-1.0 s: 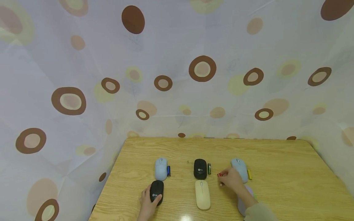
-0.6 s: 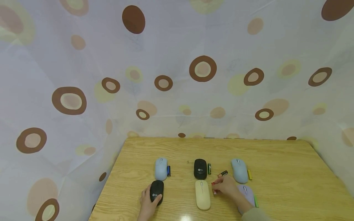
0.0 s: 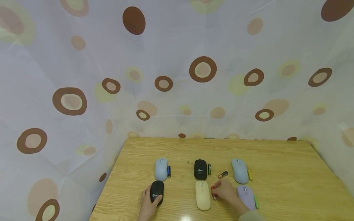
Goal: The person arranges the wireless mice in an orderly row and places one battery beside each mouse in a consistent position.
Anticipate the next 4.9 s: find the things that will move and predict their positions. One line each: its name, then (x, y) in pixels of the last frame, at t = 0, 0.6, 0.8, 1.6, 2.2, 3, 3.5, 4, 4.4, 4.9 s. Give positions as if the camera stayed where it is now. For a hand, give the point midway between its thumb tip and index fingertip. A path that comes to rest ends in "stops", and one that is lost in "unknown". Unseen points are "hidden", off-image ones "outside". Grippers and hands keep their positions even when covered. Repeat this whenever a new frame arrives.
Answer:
black and copper battery: (223, 175) (223, 175) (223, 175) (222, 175) (222, 175) (221, 175) (213, 175) (193, 182) (179, 190) (172, 193)
right hand: (217, 187) (216, 187) (216, 187) (219, 172) (222, 174) (222, 175) (214, 169) (195, 177) (182, 185) (176, 188)

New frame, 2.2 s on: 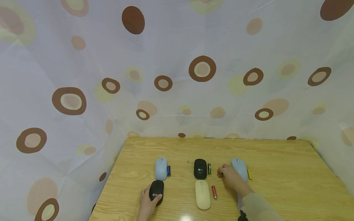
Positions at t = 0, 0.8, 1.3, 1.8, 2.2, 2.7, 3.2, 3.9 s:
black and copper battery: (222, 174) (221, 175) (212, 174) (193, 182) (179, 189) (172, 193) (169, 193) (168, 193)
right hand: (222, 173) (222, 174) (214, 168) (195, 176) (182, 184) (176, 187) stops

